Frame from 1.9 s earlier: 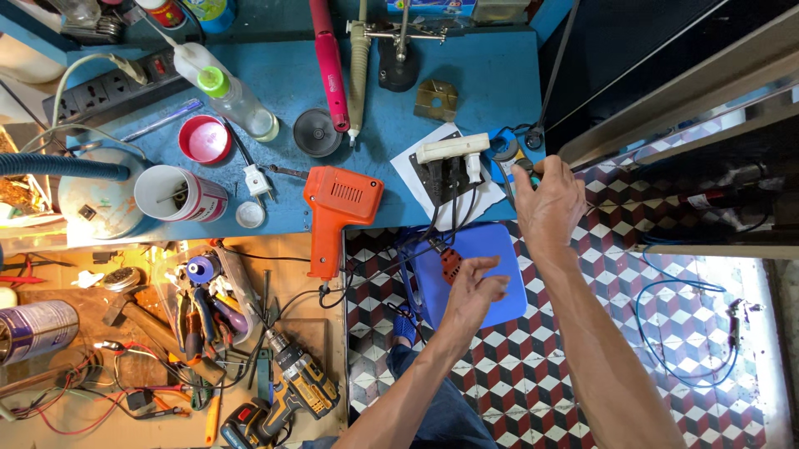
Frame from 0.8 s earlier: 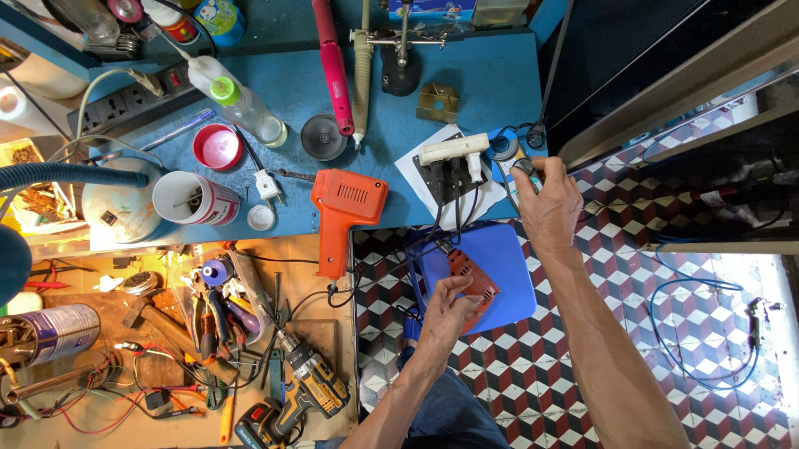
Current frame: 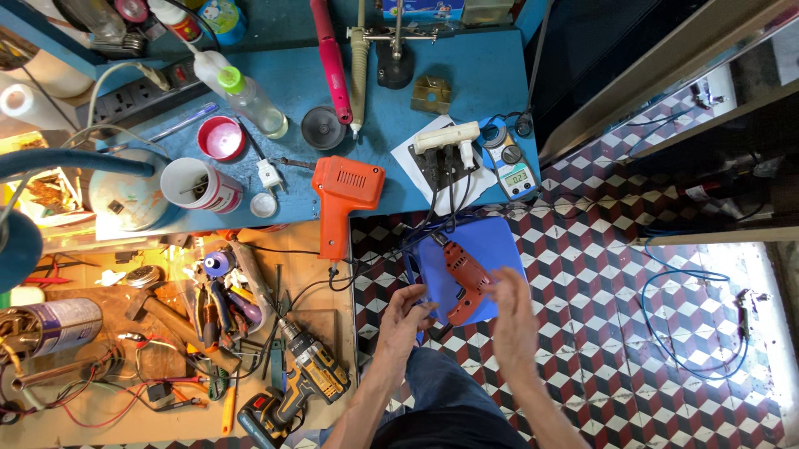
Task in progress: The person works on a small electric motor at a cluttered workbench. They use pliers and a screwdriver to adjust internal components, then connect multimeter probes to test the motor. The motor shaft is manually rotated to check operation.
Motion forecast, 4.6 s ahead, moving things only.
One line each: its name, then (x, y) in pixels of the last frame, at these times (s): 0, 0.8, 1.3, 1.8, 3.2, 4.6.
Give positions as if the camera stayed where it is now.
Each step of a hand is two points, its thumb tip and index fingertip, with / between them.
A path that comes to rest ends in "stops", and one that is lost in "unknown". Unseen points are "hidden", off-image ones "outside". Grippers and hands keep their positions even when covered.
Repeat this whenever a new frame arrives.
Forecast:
left hand: (428, 303)/(424, 288) (367, 330)/(369, 308) (357, 335)/(359, 314) (358, 338)/(361, 317) (361, 348)/(367, 327) (310, 338)/(334, 336)
right hand: (507, 281)/(502, 268) (426, 309)/(420, 283) (422, 314)/(416, 288) (423, 316)/(417, 291) (419, 349)/(413, 326) (362, 381)/(360, 358)

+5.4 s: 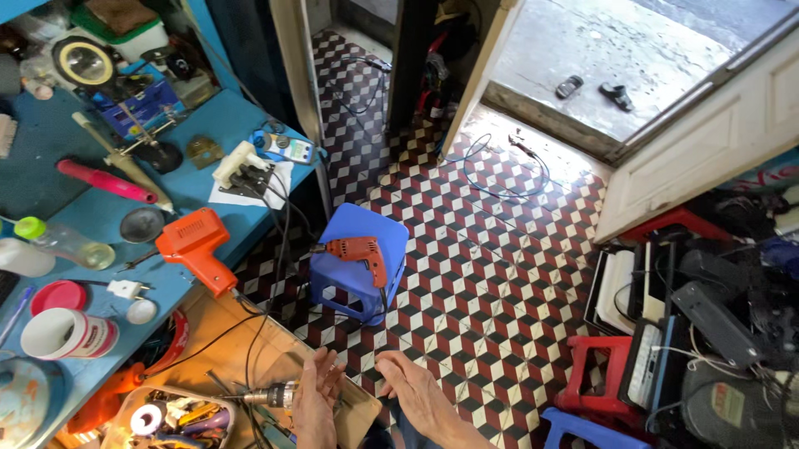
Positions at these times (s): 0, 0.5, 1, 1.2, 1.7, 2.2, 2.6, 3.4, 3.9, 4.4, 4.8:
crumpled white tissue: (197, 376) (197, 376) (197, 376) (197, 376) (197, 376) (197, 376) (197, 376) outside outside outside outside
left hand: (307, 361)/(325, 353) (326, 402)/(341, 387) outside outside outside outside outside outside outside outside outside
right hand: (384, 361)/(375, 361) (394, 418)/(378, 400) outside outside outside outside outside/(166, 439) outside outside outside outside

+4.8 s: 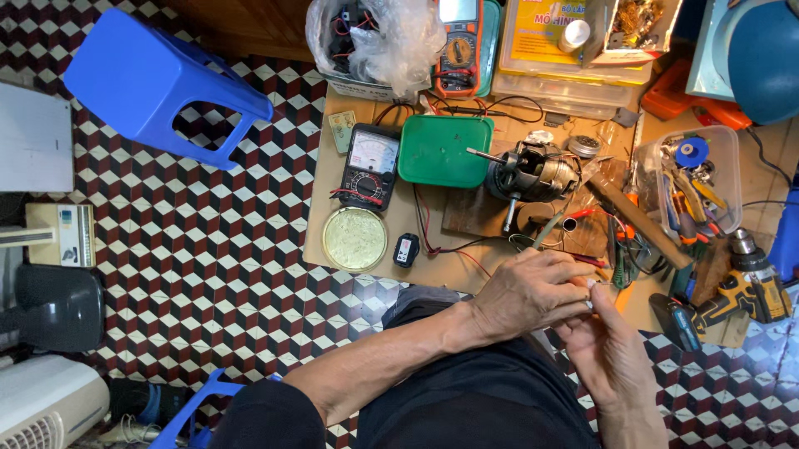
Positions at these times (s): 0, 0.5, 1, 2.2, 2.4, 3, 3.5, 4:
crumpled white tissue: (589, 294) hidden hidden hidden hidden (604, 294) (697, 245) hidden
left hand: (585, 309)/(588, 290) (502, 229)/(489, 222) (512, 225)/(502, 231) (501, 229)/(493, 234) (500, 225)/(493, 231) (496, 214)/(488, 218) (482, 216)/(469, 210) (488, 225)/(473, 216)
right hand: (602, 288)/(583, 273) (493, 305)/(480, 305) (456, 303)/(445, 312) (457, 294)/(445, 299) (474, 296)/(462, 299) (609, 292)/(597, 288) (692, 239)/(686, 229) (672, 232)/(665, 225)

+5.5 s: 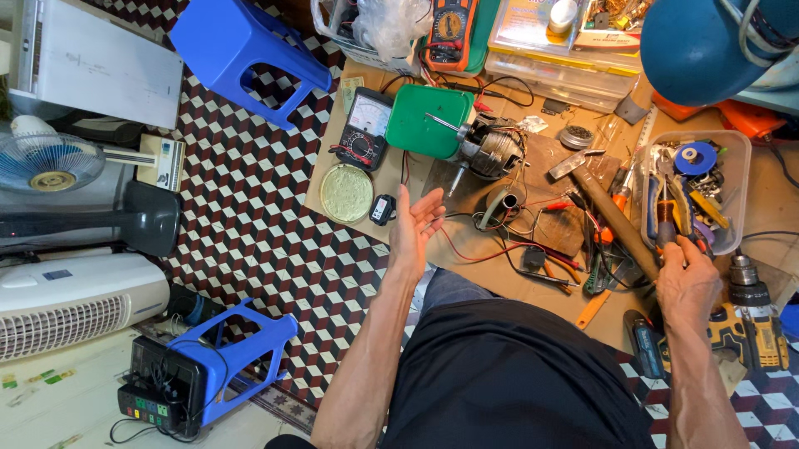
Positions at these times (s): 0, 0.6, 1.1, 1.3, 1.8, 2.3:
crumpled white tissue: hidden (589, 254) (557, 265) (557, 269) (571, 278) (554, 279)
left hand: (399, 190)/(439, 191) (571, 246)/(597, 267) (550, 267)/(554, 272) (551, 266)/(549, 273) (554, 266)/(567, 286) (541, 270)/(548, 281)
right hand: (675, 243)/(679, 235) (580, 272)/(595, 249) (563, 290)/(576, 246) (557, 295)/(565, 253) (561, 295)/(565, 254) (546, 300)/(553, 254)

